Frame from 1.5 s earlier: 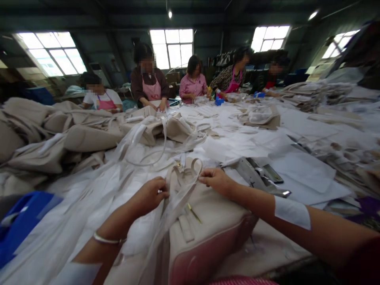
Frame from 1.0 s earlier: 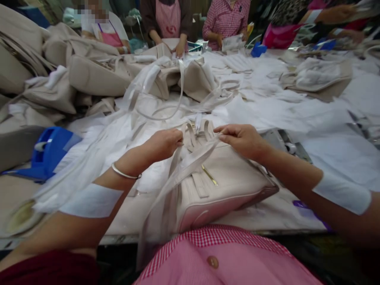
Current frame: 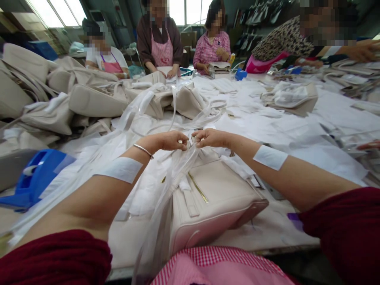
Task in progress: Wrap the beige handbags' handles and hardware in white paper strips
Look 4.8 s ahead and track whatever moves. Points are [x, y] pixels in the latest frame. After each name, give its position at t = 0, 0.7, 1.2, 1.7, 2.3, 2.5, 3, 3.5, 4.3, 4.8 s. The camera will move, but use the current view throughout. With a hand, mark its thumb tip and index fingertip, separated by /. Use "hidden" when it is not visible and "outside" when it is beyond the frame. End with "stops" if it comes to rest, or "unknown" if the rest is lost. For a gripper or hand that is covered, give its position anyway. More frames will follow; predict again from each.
left hand: [184, 148]/[183, 149] [183, 145]/[185, 147] [189, 134]/[186, 136] [194, 140]/[186, 144] [193, 136]/[188, 139] [192, 138]/[188, 141] [199, 145]/[196, 148] [176, 158]/[181, 153] [184, 157]/[186, 158] [187, 157]/[190, 160]
right hand: [197, 148]/[198, 147] [193, 139]/[194, 140] [192, 136]/[193, 138] [199, 139]/[189, 137] [198, 142]/[194, 142] [198, 141]/[197, 145] [196, 142]/[199, 144] [203, 149]/[203, 150] [206, 150]/[206, 150] [208, 153]/[207, 155]

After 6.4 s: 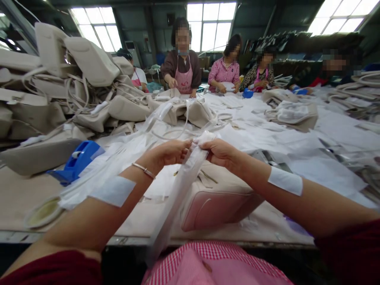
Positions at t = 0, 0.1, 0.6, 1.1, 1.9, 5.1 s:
beige handbag with wrapped straps: [217, 192] [216, 192] [217, 198] [217, 200] [218, 199] [256, 104]
left hand: [197, 138]/[195, 151] [194, 154]/[193, 163] [190, 176]/[190, 180] [203, 155]/[200, 162] [198, 161]/[201, 167] [237, 126]/[238, 124]
right hand: [198, 147]/[195, 140] [199, 150]/[195, 141] [190, 144]/[190, 143] [190, 147]/[191, 151] [193, 140]/[193, 142] [256, 103]/[259, 103]

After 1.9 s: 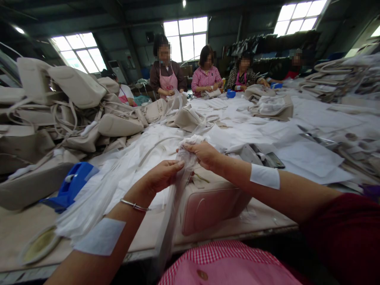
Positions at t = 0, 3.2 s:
beige handbag with wrapped straps: [211, 196] [236, 104]
left hand: [187, 164]/[191, 170] [221, 127]/[222, 125]
right hand: [181, 146]/[181, 148] [236, 104]/[239, 103]

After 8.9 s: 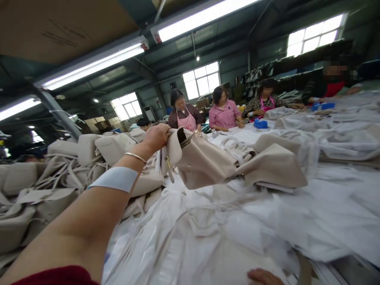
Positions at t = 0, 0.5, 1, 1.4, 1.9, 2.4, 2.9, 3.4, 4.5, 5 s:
beige handbag with gold zipper: [199, 160] outside hidden hidden hidden hidden hidden hidden hidden hidden
left hand: [170, 134]/[170, 133] [153, 216]/[154, 210] unknown

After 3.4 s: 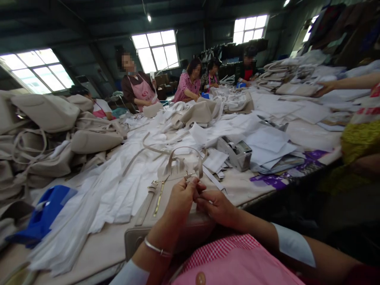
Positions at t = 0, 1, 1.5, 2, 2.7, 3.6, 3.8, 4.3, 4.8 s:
beige handbag with gold zipper: [169, 207] [166, 209] [164, 207] [161, 216] [160, 215] [160, 213] [158, 213] stops
small white wrapping paper: hidden [212, 162] [217, 151] [202, 184] [201, 186] [201, 186] [198, 186] [198, 186] [198, 192]
left hand: [196, 176]/[198, 180] [194, 180]/[196, 183] [193, 179]/[197, 179] [194, 179]/[194, 169] [191, 175]/[199, 180] [196, 178]/[204, 182] [196, 179]/[204, 181] [199, 181]/[203, 188] [196, 181]/[207, 185]
right hand: [199, 199]/[201, 209] [221, 162]/[210, 157] [223, 161]/[218, 158] [201, 191]/[195, 189] [195, 171]/[200, 176] [192, 168]/[192, 173] [193, 171]/[188, 168] [201, 184]/[194, 176] [199, 177]/[202, 181]

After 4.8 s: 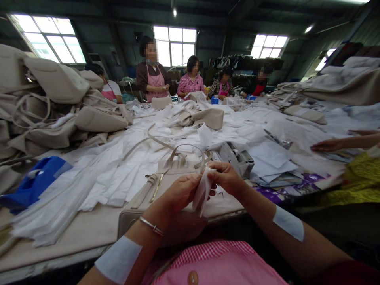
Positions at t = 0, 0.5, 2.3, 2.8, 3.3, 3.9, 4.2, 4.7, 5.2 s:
beige handbag with gold zipper: [160, 202] [160, 202] [172, 193] [165, 201] [166, 202] [164, 202] [164, 203] [165, 203] [168, 201]
small white wrapping paper: [204, 188] [203, 183] [204, 184] [207, 182] [212, 185] [212, 184] [206, 179] [202, 177] [212, 187]
left hand: [205, 177]/[213, 184] [207, 181]/[207, 189] [208, 181]/[207, 185] [207, 185]/[205, 189] [209, 193]/[211, 190] [208, 187]/[206, 192] [205, 179]/[207, 187] [202, 175]/[206, 183] [210, 196]/[212, 205]
right hand: [208, 174]/[208, 179] [207, 180]/[201, 176] unknown

